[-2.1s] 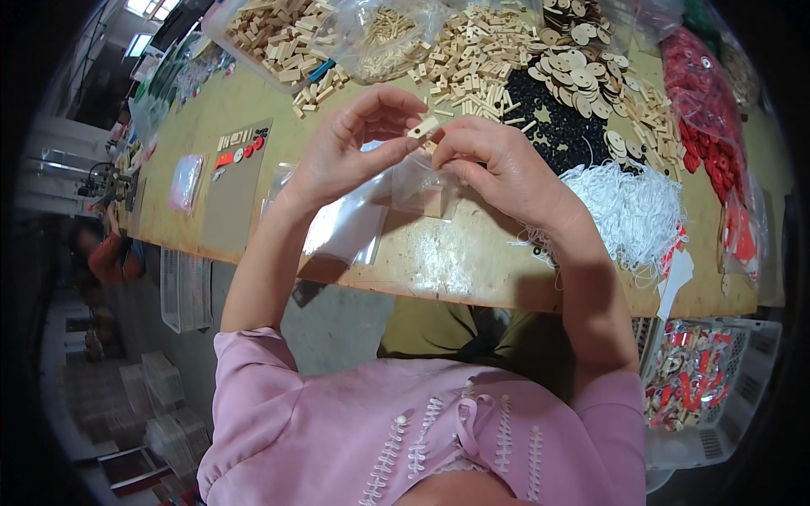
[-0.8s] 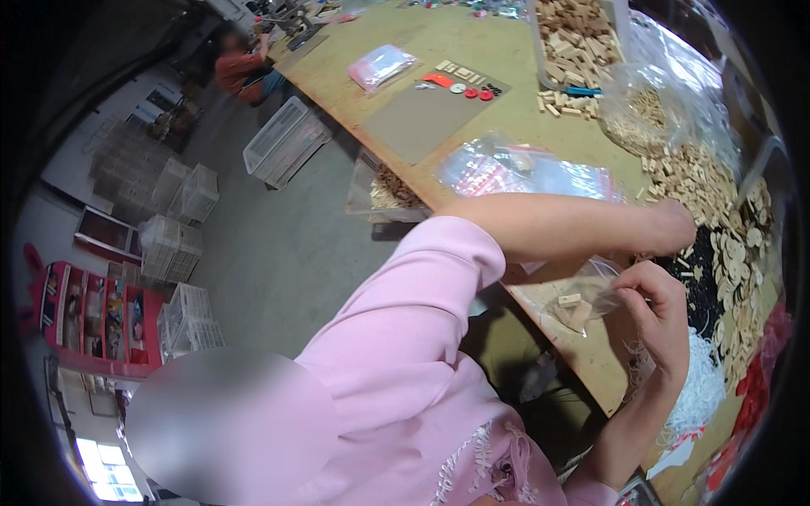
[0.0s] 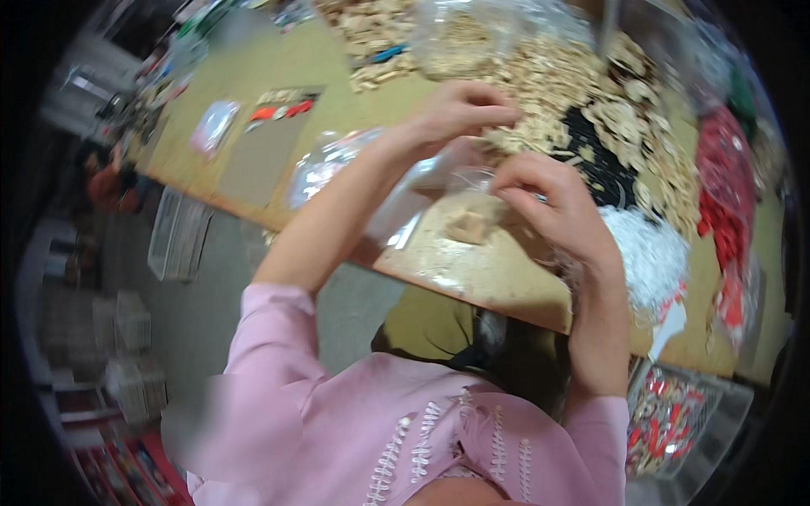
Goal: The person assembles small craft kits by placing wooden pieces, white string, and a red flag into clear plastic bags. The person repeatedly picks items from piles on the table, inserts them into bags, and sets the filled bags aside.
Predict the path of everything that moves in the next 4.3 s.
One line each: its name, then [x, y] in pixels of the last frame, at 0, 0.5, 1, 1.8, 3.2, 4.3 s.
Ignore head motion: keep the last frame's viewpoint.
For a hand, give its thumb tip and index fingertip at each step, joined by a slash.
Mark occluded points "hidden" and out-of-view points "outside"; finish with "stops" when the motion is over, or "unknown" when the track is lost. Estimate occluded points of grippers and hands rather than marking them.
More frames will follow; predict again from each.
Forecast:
small clear zip bag: [471, 213] [480, 190] [471, 196] [494, 191] [521, 305] [540, 309]
left hand: [516, 117]/[517, 119] [491, 165]/[491, 154] [494, 125]/[491, 120] [480, 111]/[482, 112] [577, 141]/[591, 163] [591, 159]/[597, 148]
right hand: [509, 195]/[502, 189] [504, 194]/[501, 186] [498, 199]/[493, 194] [518, 182]/[509, 175] [553, 308]/[550, 304] [581, 305]/[579, 306]

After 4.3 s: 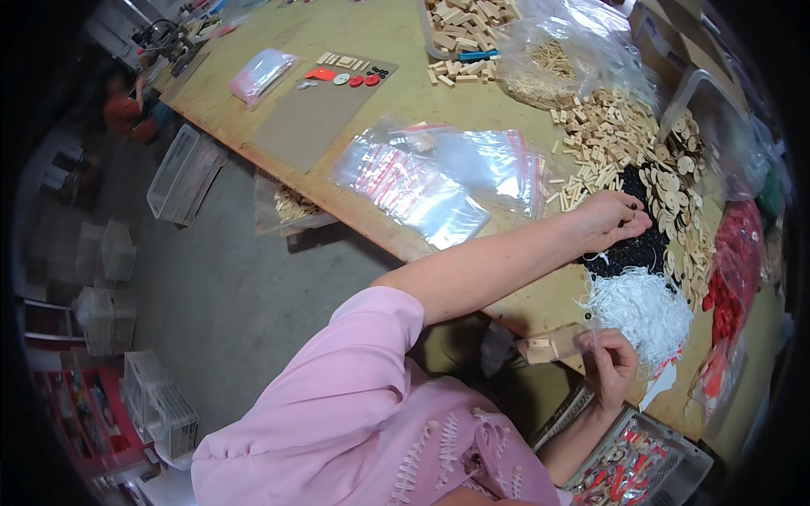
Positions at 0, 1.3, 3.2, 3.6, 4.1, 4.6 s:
small clear zip bag: [557, 342] [551, 339] [644, 375] [650, 368] [654, 363] [656, 364]
round wooden disc: hidden hidden [656, 248] [687, 275] [647, 371] [649, 371]
left hand: [633, 214]/[640, 205] [636, 223]/[653, 209] [656, 253]/[656, 234] [685, 271]/[687, 262] [679, 274]/[690, 276] [693, 286]/[696, 275]
right hand: [594, 346]/[593, 347] [583, 346]/[582, 343] [646, 394]/[653, 390] [651, 385]/[657, 382] stops

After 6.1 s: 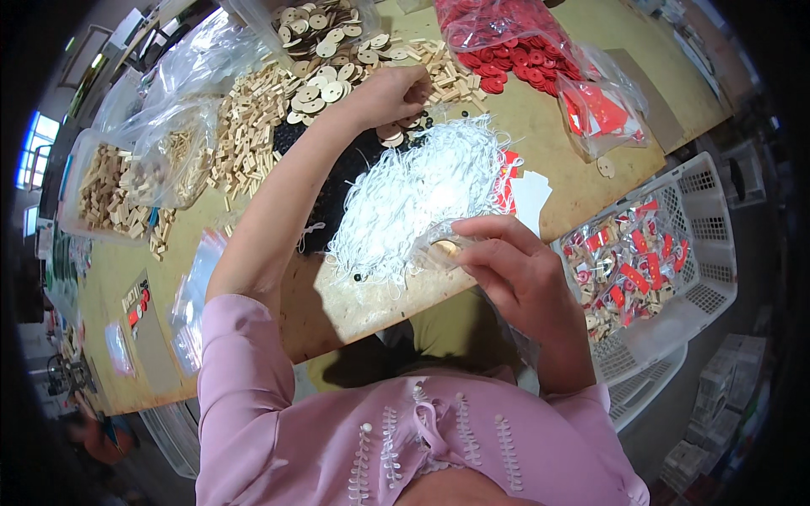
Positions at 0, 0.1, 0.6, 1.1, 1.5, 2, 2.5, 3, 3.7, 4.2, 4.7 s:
small clear zip bag: [439, 247] [439, 245] [436, 246] [435, 246] [437, 236] [390, 254] [391, 288] [351, 258] [338, 246] [347, 255] [319, 239]
small wooden pieces: hidden hidden hidden [420, 93] [423, 122] [378, 224] hidden hidden hidden hidden hidden
red plastic wheels: hidden hidden hidden hidden hidden hidden hidden hidden [513, 76] [362, 184] [319, 227]
left hand: [419, 105]/[423, 92] [421, 106]/[426, 90] [418, 104]/[427, 87] [414, 109]/[423, 94] [423, 132]/[440, 110] [376, 251]/[402, 204] [371, 271]/[367, 258] [330, 249]/[330, 251] [334, 234]/[332, 227] [351, 240]/[347, 229] [303, 214]/[304, 211]
right hand: [470, 268]/[466, 254] [469, 266]/[466, 253] [470, 264]/[466, 252] [468, 264]/[463, 251] [470, 246]/[466, 236] [431, 267]/[423, 260] [432, 282]/[418, 275] [496, 91]/[502, 74] [504, 78]/[500, 71] [372, 191]/[351, 178] [532, 177]/[529, 160]

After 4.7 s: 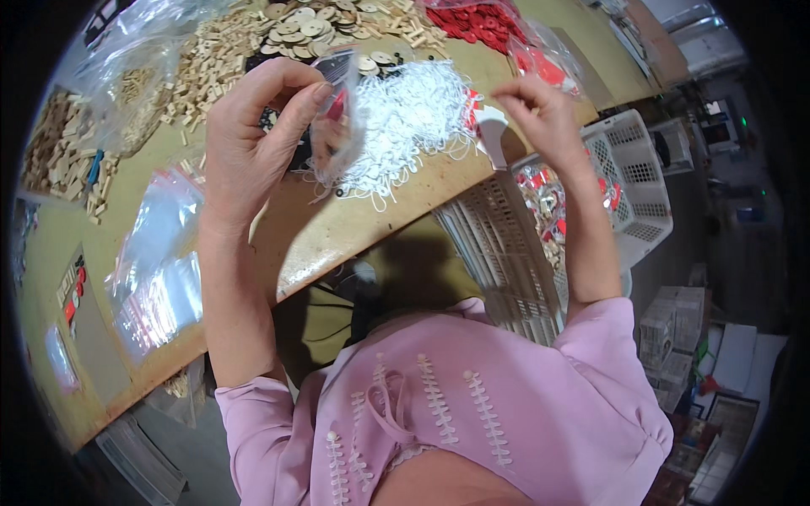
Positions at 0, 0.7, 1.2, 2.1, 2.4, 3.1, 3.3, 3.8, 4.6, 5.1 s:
small clear zip bag: [333, 120] [358, 129] [363, 127] [356, 135] [358, 141] [354, 151] [356, 150] [360, 152] [349, 164] [357, 235]
red plastic wheels: [335, 108] [359, 117] [362, 118] hidden hidden hidden hidden hidden hidden hidden
small red flag with yellow stars: [494, 139] [493, 144] [498, 148] [492, 145] [537, 77] [377, 111] [377, 110] [369, 119] [347, 165] [350, 243]
left hand: [324, 90]/[320, 93] [347, 112]/[339, 115] [353, 115]/[345, 119] [352, 122]/[347, 118] [355, 122]/[354, 114] [353, 122]/[353, 113] [354, 124]/[350, 114] [347, 118]/[344, 107] [345, 119]/[339, 110] [360, 218]/[350, 200]
right hand: [499, 104]/[495, 92] [496, 170]/[499, 150] [505, 177]/[499, 150] [500, 155]/[501, 152] [555, 104]/[549, 93] [411, 64]/[395, 59] [400, 66]/[387, 66] [387, 78]/[376, 79] [367, 122]/[365, 126] [390, 205]/[382, 196]

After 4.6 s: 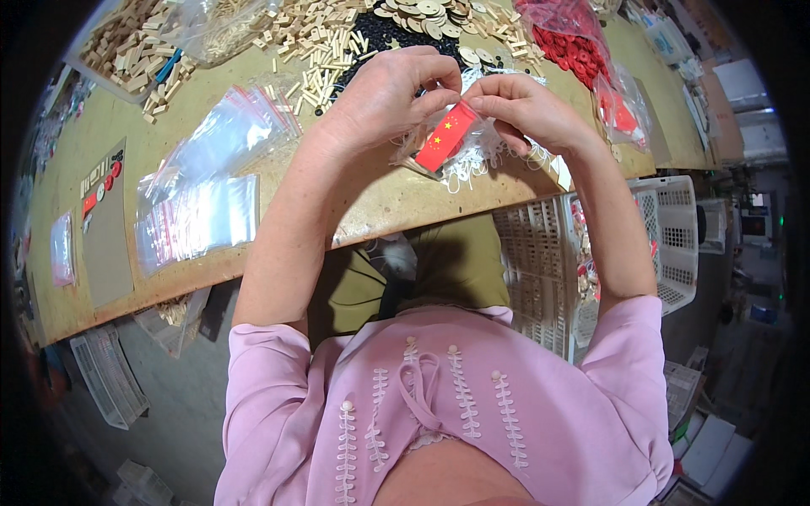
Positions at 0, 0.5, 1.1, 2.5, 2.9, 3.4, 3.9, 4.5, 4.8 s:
small clear zip bag: [440, 139] [443, 201] [451, 249] [388, 194] [391, 184] [395, 192] [381, 213] [594, 211] hidden
small red flag with yellow stars: [445, 137] [446, 201] [461, 248] hidden [397, 187] [400, 196] [383, 214] [601, 210] hidden
piece of white string: hidden hidden [380, 102] [395, 167] [388, 181] [379, 198] hidden hidden hidden
left hand: [450, 96]/[446, 86] [458, 184]/[451, 165] [375, 111]/[370, 101] [389, 207]/[393, 167] [384, 182]/[384, 165] [356, 167]/[370, 166] [403, 197]/[391, 194] [309, 145]/[290, 148] [253, 130]/[244, 135]
right hand: [469, 106]/[464, 109] [479, 185]/[473, 174] [483, 266]/[482, 263] [413, 195]/[408, 186] [419, 176]/[418, 167] [428, 157]/[421, 144] [424, 188]/[419, 183] [624, 191]/[620, 183] [635, 211]/[635, 201]

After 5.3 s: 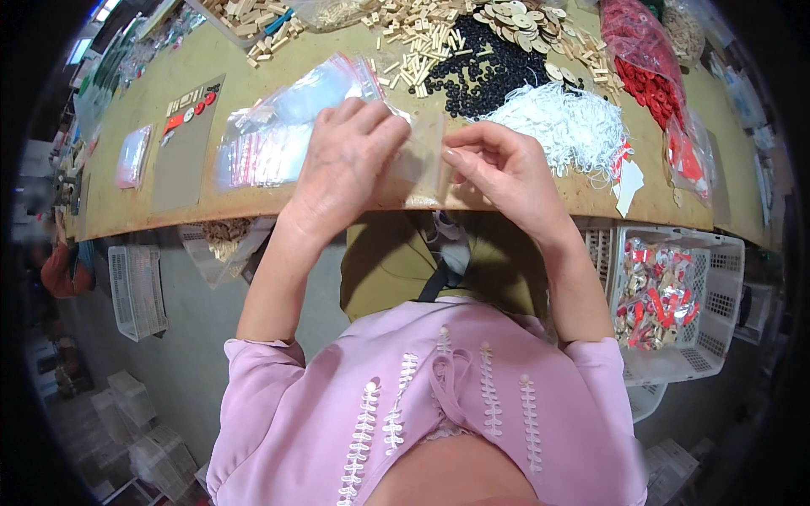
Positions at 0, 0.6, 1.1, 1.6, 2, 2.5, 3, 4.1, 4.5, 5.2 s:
small clear zip bag: [415, 158] [450, 175] [437, 170] [371, 145] [381, 132] [381, 137] [378, 139] [382, 104] [386, 106] [398, 121]
handful of wooden blocks: hidden hidden hidden hidden [242, 4] outside [259, 48] [279, 41] stops
long wooden blocks: hidden hidden hidden hidden hidden hidden hidden [362, 88] [386, 99] [409, 137]
left hand: [383, 147]/[393, 132] [439, 172]/[432, 165] [423, 191]/[418, 185] [287, 78]/[283, 64] [272, 32]/[262, 23] [281, 13]/outside [245, 56]/[256, 38] [346, 96]/[339, 94] [383, 105]/[369, 88] [391, 32]/[390, 19]
right hand: [456, 153]/[451, 148] [445, 158]/[448, 171] [452, 153]/[453, 166] [406, 137]/[399, 129] [415, 137]/[407, 128] [417, 140]/[408, 134] [405, 135]/[401, 130] [421, 109]/[411, 98] [411, 124]/[401, 113] [410, 113]/[406, 108]

